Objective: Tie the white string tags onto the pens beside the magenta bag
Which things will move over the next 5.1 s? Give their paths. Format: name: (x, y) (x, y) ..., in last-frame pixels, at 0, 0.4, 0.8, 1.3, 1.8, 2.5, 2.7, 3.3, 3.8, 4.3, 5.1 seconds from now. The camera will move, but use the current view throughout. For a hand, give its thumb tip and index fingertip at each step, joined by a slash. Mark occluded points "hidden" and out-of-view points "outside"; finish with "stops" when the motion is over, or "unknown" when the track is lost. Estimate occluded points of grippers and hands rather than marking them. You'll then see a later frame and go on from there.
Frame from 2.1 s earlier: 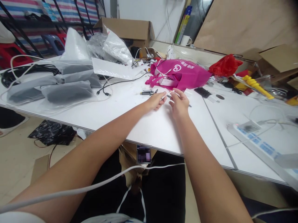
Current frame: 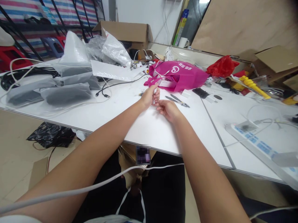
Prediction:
white pen: (155, 93) (154, 92) (139, 82) (134, 89) (136, 91) (146, 91) (149, 92) (154, 97) (143, 86) (154, 94) (160, 96)
left hand: (159, 82)/(154, 93) (156, 82)/(154, 92) (142, 81)/(141, 88) (134, 92)/(136, 92) (137, 95)/(137, 95) (153, 96)/(152, 96) (155, 96)/(153, 96) (160, 97)/(155, 102) (151, 80)/(145, 91) (159, 93)/(154, 101) (164, 97)/(161, 103)
right hand: (157, 104)/(155, 102) (157, 106)/(155, 103) (162, 103)/(160, 101) (161, 103)/(159, 102) (160, 103)/(159, 102) (167, 90)/(166, 93) (168, 90)/(169, 94) (167, 88)/(169, 96) (177, 87)/(176, 95) (169, 87)/(170, 94) (162, 90)/(166, 98)

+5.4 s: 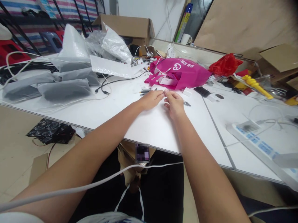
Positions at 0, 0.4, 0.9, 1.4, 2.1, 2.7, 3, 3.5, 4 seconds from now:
left hand: (164, 95)/(161, 100) (153, 87)/(152, 90) (135, 77)/(136, 81) (137, 77)/(137, 81) (144, 79)/(144, 82) (161, 96)/(158, 96) stops
right hand: (163, 88)/(165, 94) (158, 96)/(157, 96) (144, 90)/(143, 86) (146, 92)/(142, 90) (159, 85)/(160, 85) (178, 85)/(173, 91) (177, 85)/(172, 89) (176, 83)/(170, 90) (174, 81)/(168, 88)

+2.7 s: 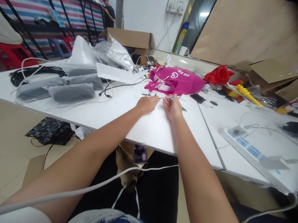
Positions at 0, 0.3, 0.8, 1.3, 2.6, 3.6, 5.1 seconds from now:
right hand: (174, 91)/(171, 96) (174, 91)/(169, 95) (173, 90)/(167, 95) (171, 88)/(166, 94) (157, 96)/(162, 102) (156, 96)/(162, 102) (159, 94)/(163, 102)

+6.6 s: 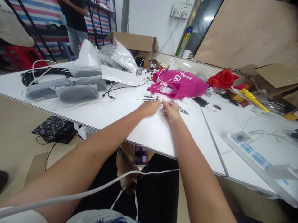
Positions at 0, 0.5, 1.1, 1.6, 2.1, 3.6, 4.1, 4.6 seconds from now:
white pen: (162, 103) (164, 100) (161, 101) (165, 101) (174, 107) (167, 110) stops
left hand: (161, 105)/(159, 105) (164, 103)/(164, 105) (165, 102)/(167, 102) (166, 102)/(167, 101) (162, 105)/(160, 107) unknown
right hand: (160, 98)/(164, 106) (164, 92)/(165, 100) (162, 94)/(164, 101) (172, 89)/(171, 97) (174, 94)/(172, 101) unknown

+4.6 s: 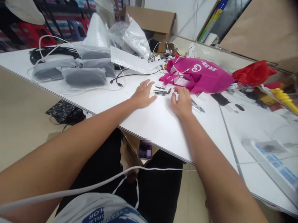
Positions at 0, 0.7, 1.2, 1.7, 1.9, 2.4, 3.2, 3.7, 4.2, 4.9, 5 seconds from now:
left hand: (155, 98)/(155, 84) (160, 96)/(163, 88) (160, 96)/(163, 96) (159, 96)/(160, 97) (158, 96)/(160, 96) (157, 96)/(158, 95) (158, 97)/(159, 97) (158, 92)/(159, 93) (160, 84)/(161, 81) (167, 89)/(161, 84) (166, 88)/(161, 84)
right hand: (173, 95)/(170, 90) (169, 100)/(169, 92) (168, 97)/(167, 92) (169, 99)/(167, 96) (170, 100)/(170, 97) (170, 100)/(168, 93) (167, 98)/(165, 101) (169, 99)/(167, 97) (166, 95)/(165, 96) stops

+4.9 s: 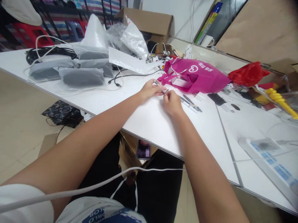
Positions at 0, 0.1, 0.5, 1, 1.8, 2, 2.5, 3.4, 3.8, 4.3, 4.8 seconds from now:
clear pen with grey grip: (160, 87) (160, 87) (160, 87) (159, 89) (165, 89) (165, 89) (165, 90) (157, 93) (157, 91) (157, 90) (156, 89)
left hand: (165, 88)/(159, 84) (164, 88)/(159, 84) (164, 88)/(158, 84) (165, 93)/(160, 90) (168, 89)/(163, 95) (169, 89)/(165, 93) (168, 84)/(164, 92) (165, 79)/(159, 88) (162, 77)/(158, 86) (162, 75)/(156, 84) (162, 74)/(156, 83)
right hand: (164, 95)/(164, 96) (165, 95)/(165, 96) (166, 94)/(166, 95) (168, 94)/(168, 95) (169, 89)/(171, 88) (169, 87)/(169, 86) (168, 85)/(167, 84) (173, 86)/(171, 89) (174, 92)/(174, 91) (159, 100)/(158, 99) (159, 102)/(157, 99)

